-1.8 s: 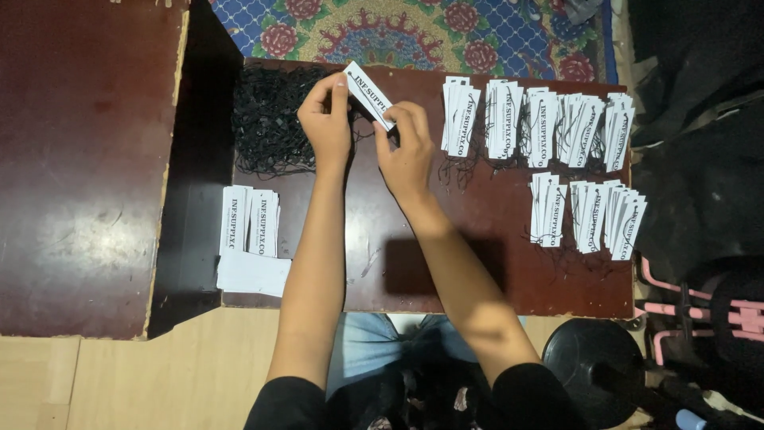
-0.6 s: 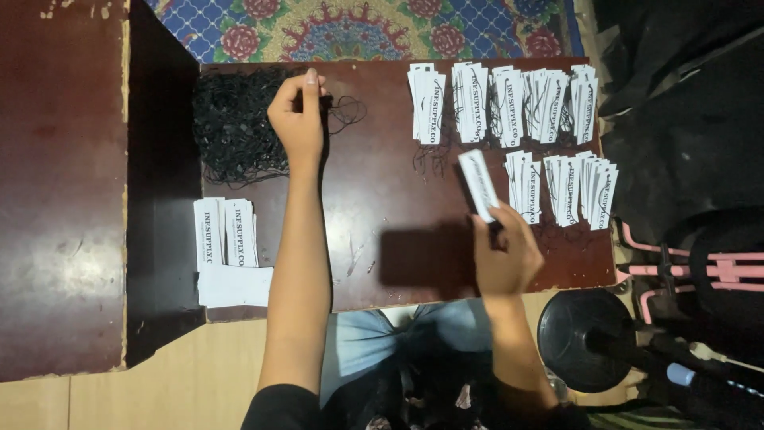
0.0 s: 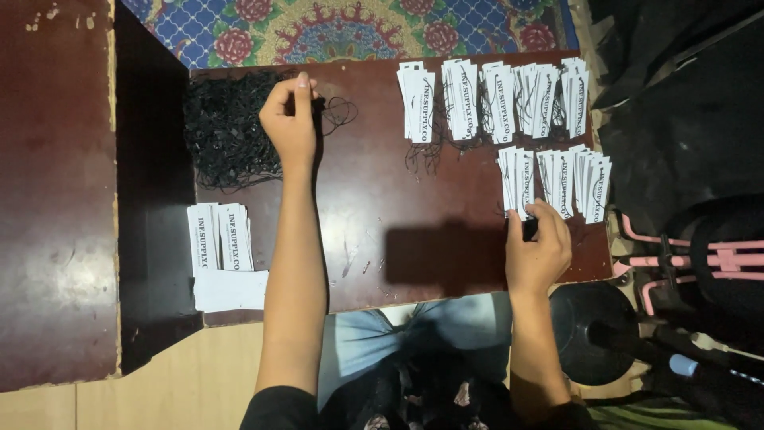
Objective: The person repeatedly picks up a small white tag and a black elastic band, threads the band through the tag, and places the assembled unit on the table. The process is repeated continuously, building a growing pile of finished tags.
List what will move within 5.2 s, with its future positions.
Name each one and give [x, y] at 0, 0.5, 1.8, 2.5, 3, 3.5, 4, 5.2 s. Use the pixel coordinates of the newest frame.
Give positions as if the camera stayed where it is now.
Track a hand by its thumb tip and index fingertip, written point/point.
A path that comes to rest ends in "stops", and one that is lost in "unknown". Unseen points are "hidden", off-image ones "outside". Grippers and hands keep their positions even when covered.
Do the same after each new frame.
black elastic band: hidden hidden [325, 116] [336, 109] [344, 106] [326, 112] [331, 114] [344, 105]
left hand: [302, 79]/[315, 91] [301, 77]/[315, 90] [272, 81]/[292, 89] [322, 84]/[318, 131] [340, 94]/[347, 115] [314, 84]/[325, 94] [322, 96]/[295, 79] [340, 109]/[330, 93]
right hand: [517, 213]/[526, 209] [507, 190]/[529, 195] [348, 126]/[348, 109] [336, 122]/[336, 118] [345, 113]/[346, 116] [321, 142]/[324, 146] [323, 147]/[325, 146] [351, 100]/[343, 102]

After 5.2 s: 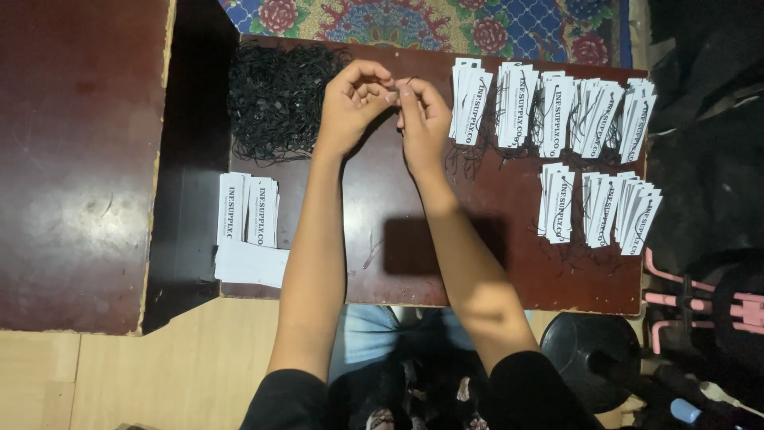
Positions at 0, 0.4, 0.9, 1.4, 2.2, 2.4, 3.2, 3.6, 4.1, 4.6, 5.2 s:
white printed tag: [261, 213] [261, 213] [261, 213] [261, 213] [261, 213] [261, 213] [278, 152] [399, 129] [403, 114] [406, 110] [402, 107]
black elastic band: [399, 91] [400, 94] [398, 94] [389, 113] [388, 114] [384, 113] [387, 111] [387, 100] hidden hidden hidden
left hand: [394, 94]/[387, 76] [396, 101]/[395, 86] [389, 100]/[399, 87] [395, 93]/[400, 91] [390, 83]/[390, 79] [387, 80]/[387, 78] [391, 85]/[389, 77] [390, 84]/[397, 73] [396, 89]/[404, 78] stops
right hand: [406, 87]/[397, 87] [416, 85]/[406, 89] [414, 89]/[403, 96] [398, 98]/[395, 116] [295, 167]/[297, 171] [267, 187]/[271, 168] [294, 139]/[292, 120] [405, 112]/[413, 77] [406, 98]/[411, 75] [412, 96]/[417, 73] [407, 87]/[406, 84]

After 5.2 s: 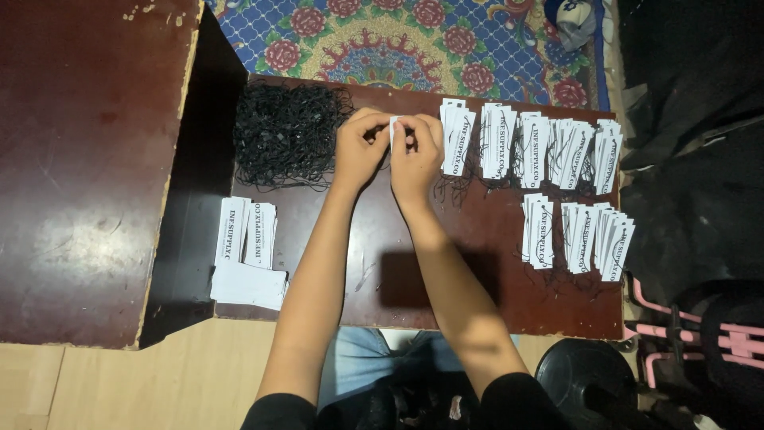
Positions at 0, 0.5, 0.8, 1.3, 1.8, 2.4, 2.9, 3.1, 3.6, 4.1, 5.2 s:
white printed tag: [395, 141] [397, 140] [393, 126] [378, 114] [363, 110] [370, 101] [357, 98] [359, 100] [376, 103] [503, 191] [584, 238]
left hand: [393, 127]/[400, 117] [390, 118]/[397, 113] [381, 114]/[382, 110] [360, 100]/[361, 100] [344, 98]/[345, 98] [376, 106]/[374, 103] [371, 106]/[370, 113] [373, 106]/[372, 114] [362, 105]/[380, 115] stops
right hand: [400, 124]/[399, 121] [413, 120]/[407, 123] [413, 128]/[404, 127] [398, 124]/[397, 125] [369, 135]/[383, 129] [373, 133]/[382, 129] [367, 139]/[373, 129] [370, 140]/[375, 127] [379, 139]/[387, 132] [489, 226]/[500, 221] [572, 269]/[588, 270]

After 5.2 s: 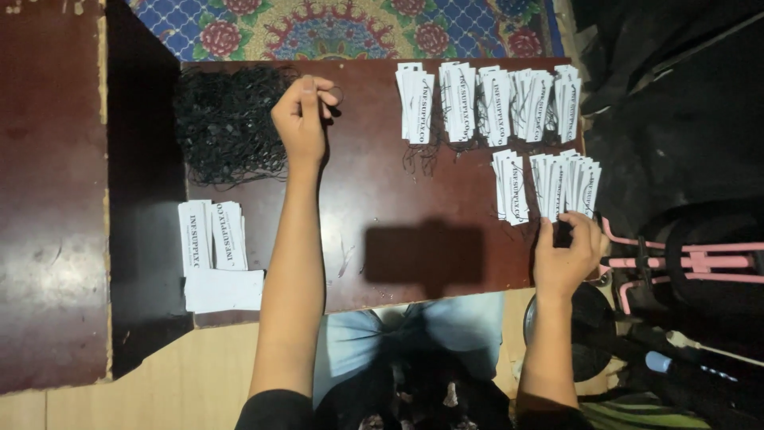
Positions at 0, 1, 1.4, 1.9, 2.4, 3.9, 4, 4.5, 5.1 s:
black elastic band: hidden [307, 141] [310, 139] [311, 145] [322, 135] [329, 116] [328, 113] [321, 101] [320, 100]
left hand: [308, 79]/[332, 86] [219, 103]/[277, 104] [223, 100]/[280, 104] [237, 98]/[288, 105] [264, 92]/[303, 106] [311, 89]/[306, 78] [309, 88]/[302, 76] [292, 80]/[289, 70] [293, 78]/[297, 73]
right hand: [546, 220]/[561, 219] [309, 160]/[306, 145] [317, 149]/[313, 137] [320, 151]/[309, 143] [337, 134]/[338, 134] [352, 132]/[344, 132] [353, 133]/[344, 135] [354, 141]/[349, 155] [335, 152]/[326, 143]

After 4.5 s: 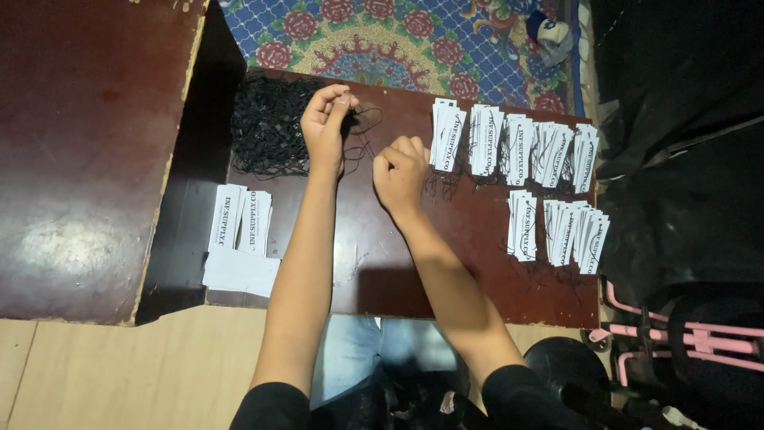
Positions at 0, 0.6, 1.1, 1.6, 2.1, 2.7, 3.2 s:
white printed tag: [254, 223] [254, 223] [254, 223] [251, 217] [404, 151] [402, 141] [420, 120]
black elastic band: [366, 117] [366, 117] [371, 125] [369, 125] [375, 124] [386, 128] [387, 129]
left hand: [346, 95]/[345, 87] [347, 93]/[351, 90] [370, 108]/[373, 106] [367, 108]/[370, 106] [376, 109]/[379, 106] [389, 120]/[392, 117] [383, 117]/[390, 113]
right hand: [388, 158]/[381, 170] [370, 164]/[363, 154] [262, 205]/[267, 189] [261, 202]/[252, 180] [409, 136]/[415, 109] [415, 132]/[421, 121] [438, 132]/[439, 127]

